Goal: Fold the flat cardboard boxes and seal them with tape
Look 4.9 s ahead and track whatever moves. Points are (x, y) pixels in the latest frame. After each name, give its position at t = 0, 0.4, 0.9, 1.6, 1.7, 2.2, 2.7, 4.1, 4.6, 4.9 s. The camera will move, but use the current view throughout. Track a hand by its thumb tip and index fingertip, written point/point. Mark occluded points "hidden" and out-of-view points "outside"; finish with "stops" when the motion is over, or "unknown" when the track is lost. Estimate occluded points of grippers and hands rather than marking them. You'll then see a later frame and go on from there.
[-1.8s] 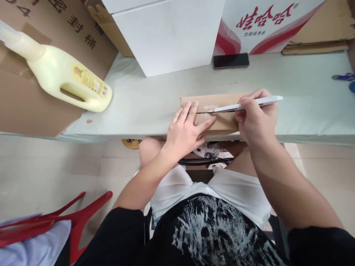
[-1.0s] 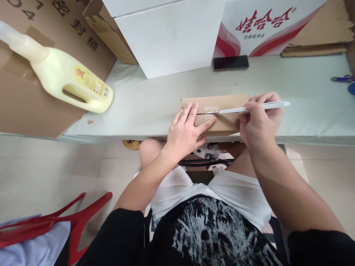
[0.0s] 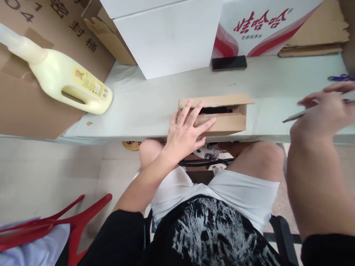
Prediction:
brown cardboard box with torn patch: (214, 114) (215, 115) (214, 113) (199, 98) (200, 111) (211, 117) (215, 117) (206, 137) (205, 140) (209, 146)
white utility knife: (254, 112) (253, 113) (257, 116) (260, 117) stops
left hand: (201, 135)/(214, 119) (201, 135)/(207, 113) (199, 128)/(200, 112) (185, 124)/(172, 112) (172, 119)/(170, 119) (183, 140)/(177, 118) (188, 133)/(177, 120) unknown

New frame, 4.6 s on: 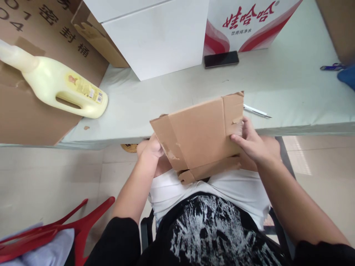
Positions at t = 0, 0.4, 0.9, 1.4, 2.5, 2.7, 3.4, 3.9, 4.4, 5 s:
brown cardboard box with torn patch: (201, 137) (205, 143) (197, 111) (306, 70) (300, 20) stops
small brown cardboard box with clear tape: (100, 38) (100, 38) (100, 38) (100, 38) (100, 38) (100, 38) (100, 38) (99, 44) (108, 67) (164, 83)
right hand: (231, 134)/(234, 114) (229, 138)/(226, 134) (253, 141)/(234, 137) (281, 131)/(282, 135) (234, 92)/(235, 88) (197, 106)/(196, 99) (178, 121)/(177, 114) (178, 120)/(177, 113) (179, 120)/(177, 113) (207, 117)/(205, 102)

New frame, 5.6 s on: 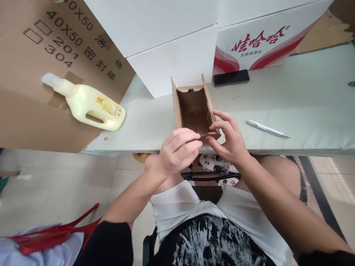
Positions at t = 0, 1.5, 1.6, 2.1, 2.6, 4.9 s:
small brown cardboard box with clear tape: (194, 111) (193, 113) (193, 113) (184, 107) (179, 107) (199, 120)
left hand: (196, 143)/(202, 143) (200, 140)/(205, 131) (200, 139)/(205, 130) (177, 129)/(177, 120) (169, 125)/(165, 121) (203, 110)/(198, 117)
right hand: (208, 137)/(208, 131) (202, 141)/(202, 137) (203, 142)/(201, 136) (209, 141)/(212, 126) (200, 122)/(204, 107) (179, 175)/(160, 190)

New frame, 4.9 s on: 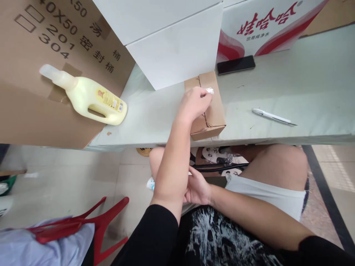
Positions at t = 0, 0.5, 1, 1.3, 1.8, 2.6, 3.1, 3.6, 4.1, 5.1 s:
white utility knife: (273, 117) (273, 117) (274, 117) (268, 118) (276, 107) (231, 94) (233, 93) (228, 102) (225, 103) (222, 104)
left hand: (207, 98)/(203, 105) (205, 103)/(212, 104) (205, 106)/(213, 103) (205, 107)/(202, 90) (208, 107)/(199, 92) (206, 106)/(202, 96) (210, 108)/(201, 96) (205, 104)/(200, 97) (201, 103)/(200, 97) (201, 103)/(200, 97)
right hand: (184, 166)/(166, 181) (214, 150)/(214, 176) (269, 121)/(266, 117) (264, 125)/(261, 117) (267, 117)/(270, 107) (218, 83)/(210, 84) (216, 86)/(216, 92) (216, 99)/(216, 99) (214, 101)/(214, 99) (211, 102)/(213, 100)

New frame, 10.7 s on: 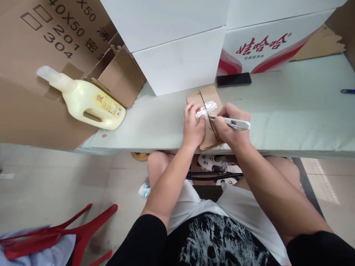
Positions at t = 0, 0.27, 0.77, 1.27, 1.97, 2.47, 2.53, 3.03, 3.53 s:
small brown cardboard box with clear tape: (206, 117) (207, 117) (210, 117) (209, 117) (190, 122) (205, 121) (209, 121) (215, 119) (213, 118)
white utility knife: (231, 122) (233, 123) (267, 124) (250, 128) (257, 120) stops
left hand: (204, 113)/(202, 108) (203, 113)/(202, 108) (201, 114)/(201, 106) (215, 123)/(203, 103) (171, 129)/(170, 123) (182, 131)/(181, 129) (185, 132)/(184, 129) (189, 136)/(186, 130) (199, 139)/(189, 132)
right hand: (218, 119)/(221, 121) (220, 120)/(223, 123) (245, 113)/(241, 115) (248, 130)/(245, 123) (230, 138)/(227, 127) unknown

